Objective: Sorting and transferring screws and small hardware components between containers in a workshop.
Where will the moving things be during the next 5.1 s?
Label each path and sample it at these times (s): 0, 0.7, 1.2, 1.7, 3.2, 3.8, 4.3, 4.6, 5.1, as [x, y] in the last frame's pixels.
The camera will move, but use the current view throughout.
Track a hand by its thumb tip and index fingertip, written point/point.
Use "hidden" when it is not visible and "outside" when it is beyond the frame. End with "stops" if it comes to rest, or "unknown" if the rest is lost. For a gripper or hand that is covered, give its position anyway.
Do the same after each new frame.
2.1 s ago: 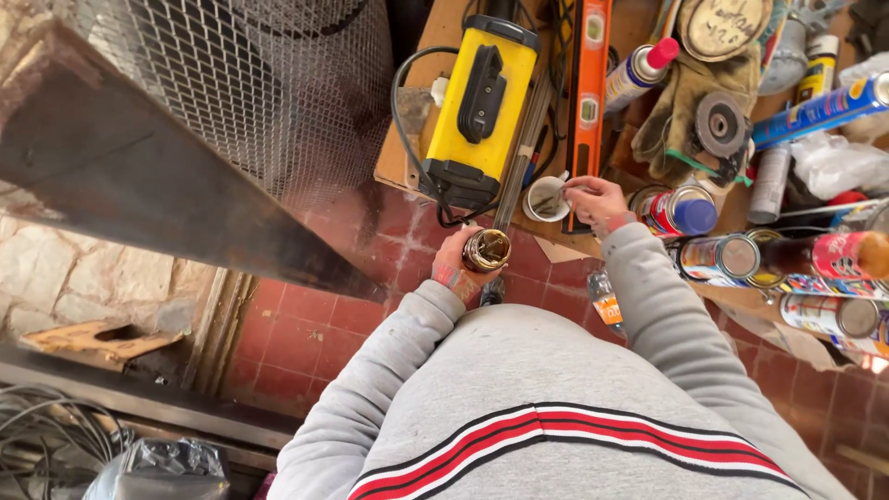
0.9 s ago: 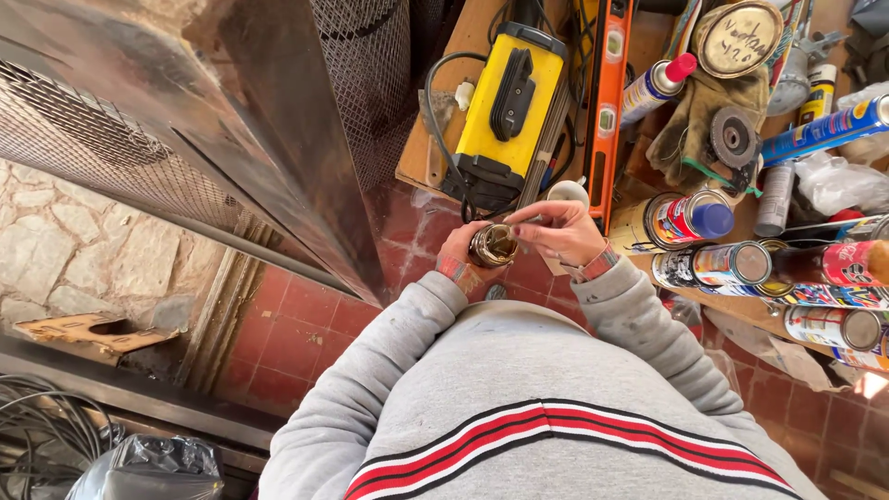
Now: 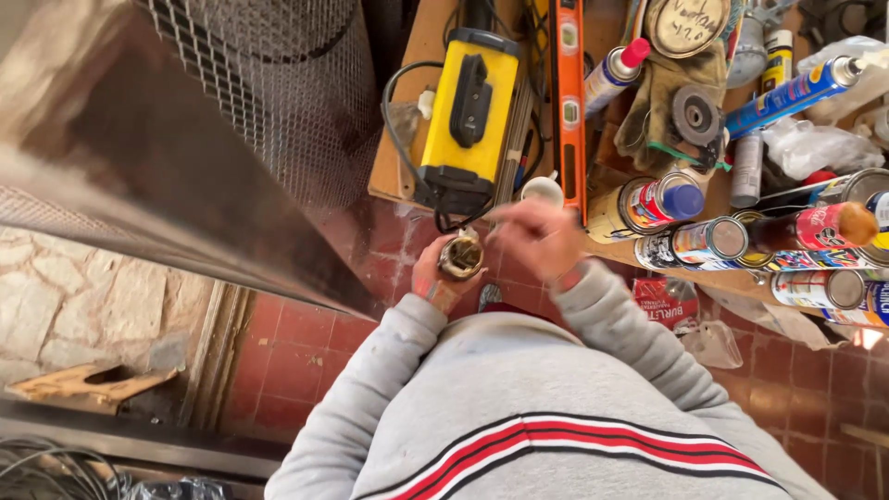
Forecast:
small glass jar of screws: [461, 257] [457, 265] [481, 243] [507, 231] [530, 255] [528, 264] [498, 281] [455, 308] [372, 395]
small metal screw: hidden hidden hidden [542, 178] [572, 221] [579, 240] hidden hidden hidden
left hand: [483, 272]/[461, 237] [478, 277]/[454, 247] [502, 253]/[474, 225] [528, 243]/[501, 214] [550, 261]/[522, 235] [547, 264]/[521, 241] [517, 282]/[490, 263] [483, 302]/[447, 287] [392, 370]/[353, 379]
right hand: [496, 234]/[495, 216] [534, 201]/[527, 196] [530, 207]/[524, 203] [552, 182]/[544, 181] [575, 228]/[562, 219] [586, 232]/[589, 214] [519, 212]/[515, 204] [506, 198]/[506, 202] [503, 202]/[502, 197]

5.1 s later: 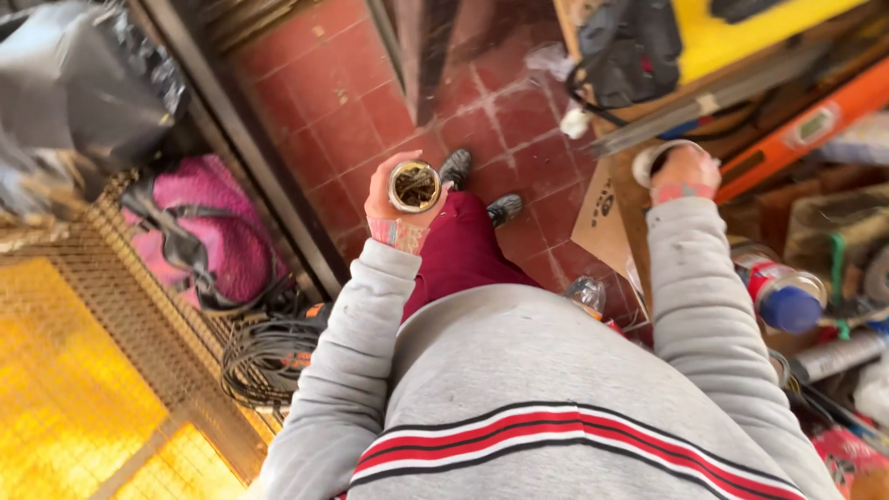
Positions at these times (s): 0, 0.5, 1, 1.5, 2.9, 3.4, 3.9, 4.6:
small glass jar of screws: [414, 186] [273, 273] [275, 436] [200, 436] [180, 272] [228, 260] [305, 242] [468, 237]
left hand: [449, 186]/[415, 155] [309, 253]/[257, 244] [305, 424]/[264, 423] [224, 417]/[184, 427] [192, 248]/[159, 258] unknown
right hand: [667, 166]/[672, 160] [635, 181]/[643, 171] outside [169, 425]/[153, 433] [286, 185]/[290, 177] unknown

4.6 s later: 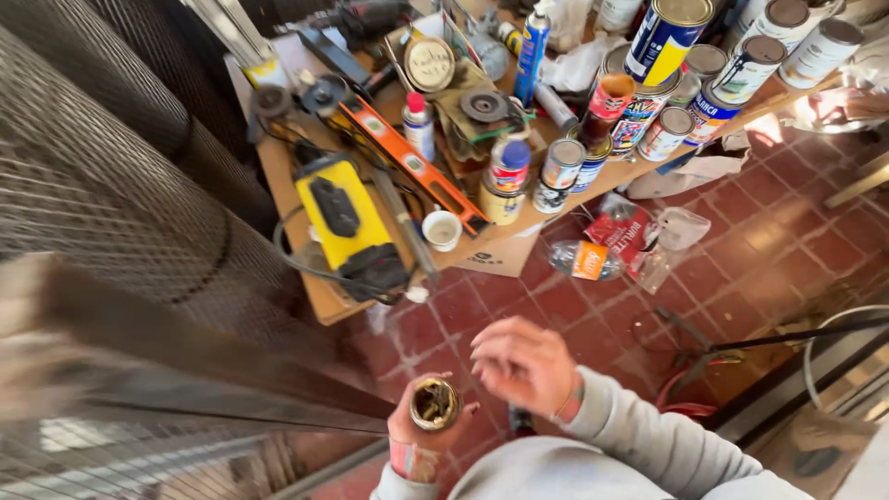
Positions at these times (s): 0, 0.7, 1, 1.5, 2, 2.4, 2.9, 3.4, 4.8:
small glass jar of screws: [433, 404] [472, 306] [483, 260] [495, 232] [481, 237] [489, 240] [478, 284] [458, 303] [874, 170]
blue plastic jar lid: [514, 154] [521, 124] [547, 125] [475, 146] [503, 167] [535, 161] [468, 229] [438, 232] outside
white mug: [442, 229] [442, 229] [442, 229] [442, 229] [442, 229] [442, 229] [442, 229] [442, 229] outside
left hand: [469, 407]/[438, 376] [504, 304]/[473, 289] [513, 258]/[482, 241] [520, 236]/[490, 208] [517, 249]/[491, 215] [510, 263]/[493, 217] [496, 270]/[464, 251] [479, 286]/[445, 269] outside/[883, 171]
right hand: [482, 368]/[477, 357] [522, 142]/[511, 108] [554, 154]/[541, 123] [516, 204]/[482, 188] [503, 230]/[509, 198] [525, 240]/[505, 197] [527, 255]/[511, 213] [459, 247]/[463, 187] [877, 276]/outside

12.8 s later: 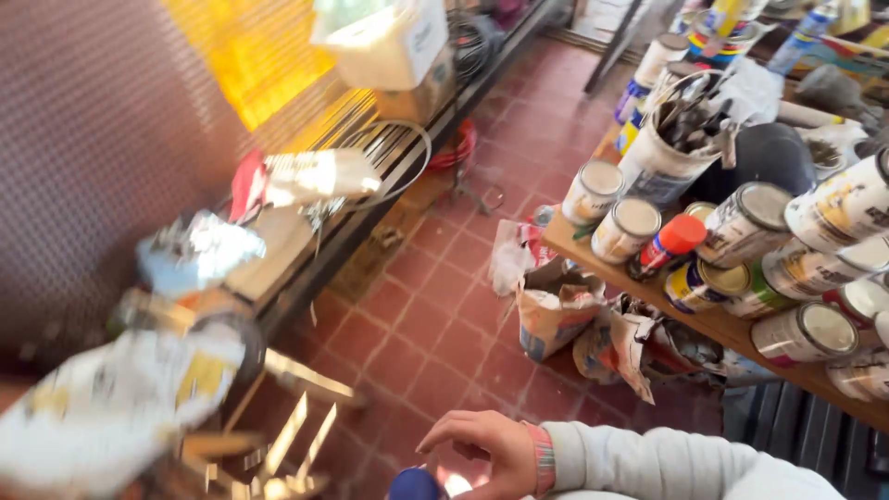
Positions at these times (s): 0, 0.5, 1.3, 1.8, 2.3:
small glass jar of screws: hidden hidden [653, 80] [777, 2] outside
blue plastic jar lid: hidden hidden [714, 24] outside outside
right hand: outside/[427, 447] [509, 171]/[497, 135] [705, 35]/[721, 12] outside outside

